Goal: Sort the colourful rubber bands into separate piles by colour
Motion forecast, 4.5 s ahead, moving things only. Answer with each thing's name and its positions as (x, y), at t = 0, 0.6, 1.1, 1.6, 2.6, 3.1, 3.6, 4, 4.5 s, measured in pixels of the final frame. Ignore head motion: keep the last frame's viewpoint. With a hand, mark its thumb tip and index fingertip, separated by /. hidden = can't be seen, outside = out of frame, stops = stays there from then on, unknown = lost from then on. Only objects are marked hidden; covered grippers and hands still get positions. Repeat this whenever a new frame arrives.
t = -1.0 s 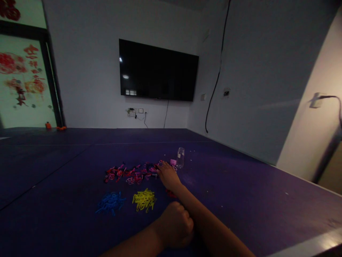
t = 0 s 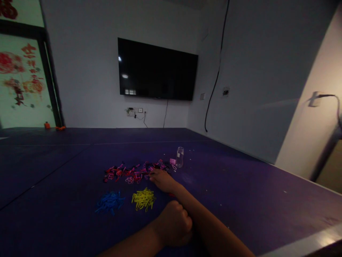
left hand: (191, 235)/(183, 230) (193, 232)/(185, 229) (192, 230)/(186, 228) (197, 228)/(205, 213) (193, 238)/(206, 222) (194, 238)/(209, 222) (191, 236)/(206, 224) (192, 237)/(206, 223) (193, 235)/(210, 222)
right hand: (150, 179)/(147, 180) (166, 163)/(164, 173) (163, 168)/(166, 176) (154, 162)/(156, 170) (142, 184)/(136, 185) (140, 186)/(135, 185) (144, 180)/(141, 181) (144, 179)/(140, 182) (143, 181)/(139, 184)

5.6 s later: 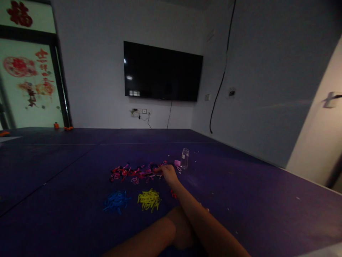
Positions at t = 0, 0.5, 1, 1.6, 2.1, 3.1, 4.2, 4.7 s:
left hand: (202, 241)/(215, 227) (208, 237)/(212, 224) (206, 237)/(214, 228) (208, 236)/(218, 225) (205, 233)/(209, 223) (206, 229)/(204, 209) (204, 228)/(214, 208) (206, 219)/(207, 193)
right hand: (159, 168)/(153, 173) (169, 174)/(171, 181) (157, 179)/(153, 185) (155, 183)/(155, 187) (157, 180)/(156, 185) (165, 177)/(167, 181) (163, 171)/(157, 170) (165, 169)/(157, 168)

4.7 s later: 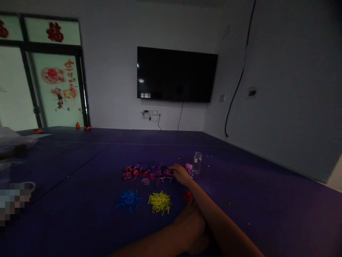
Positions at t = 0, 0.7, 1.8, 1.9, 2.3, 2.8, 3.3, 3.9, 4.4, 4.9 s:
left hand: (222, 231)/(222, 202) (226, 249)/(233, 229) outside/(218, 248) outside/(218, 248) outside/(218, 248) outside/(222, 247) stops
right hand: (175, 172)/(167, 170) (179, 171)/(172, 171) (180, 174)/(174, 174) stops

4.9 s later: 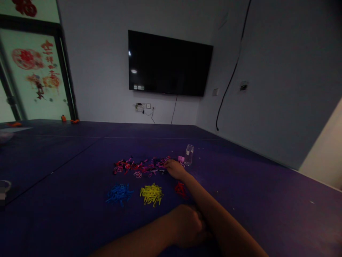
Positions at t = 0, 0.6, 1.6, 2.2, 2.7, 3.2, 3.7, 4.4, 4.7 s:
left hand: (213, 241)/(208, 231) (213, 241)/(211, 231) (212, 240)/(213, 224) (201, 241)/(207, 236) (208, 237)/(214, 234) (208, 236)/(212, 232) (214, 241)/(216, 233) (195, 217)/(182, 197) (192, 212)/(184, 197)
right hand: (168, 169)/(162, 170) (170, 164)/(165, 163) (179, 170)/(176, 167) (163, 164)/(158, 163) (164, 165)/(159, 166) (165, 164)/(162, 165) (179, 175)/(177, 175) (179, 158)/(174, 159) (175, 156)/(170, 153)

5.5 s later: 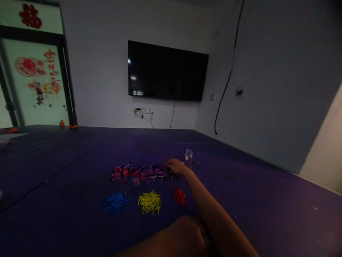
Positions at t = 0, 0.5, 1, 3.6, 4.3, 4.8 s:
red rubber band: hidden hidden hidden (182, 187) (178, 195) hidden
left hand: outside/(213, 250) (215, 256)/(218, 246) (214, 256)/(214, 244) outside/(219, 235) outside/(217, 250) (133, 152)/(132, 154)
right hand: (169, 165)/(164, 166) (166, 169)/(160, 169) (169, 164)/(168, 170) (186, 190)/(179, 188) (182, 195)/(178, 197) (179, 185)/(180, 191)

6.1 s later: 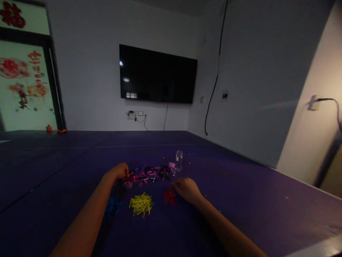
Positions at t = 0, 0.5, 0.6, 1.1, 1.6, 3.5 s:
red rubber band: hidden (126, 177) (126, 177) (138, 171) (168, 191) hidden
left hand: (123, 180)/(128, 180) (122, 181)/(126, 181) (122, 181)/(125, 181) (136, 173)/(137, 175) (163, 189)/(168, 193) (133, 179)/(133, 178)

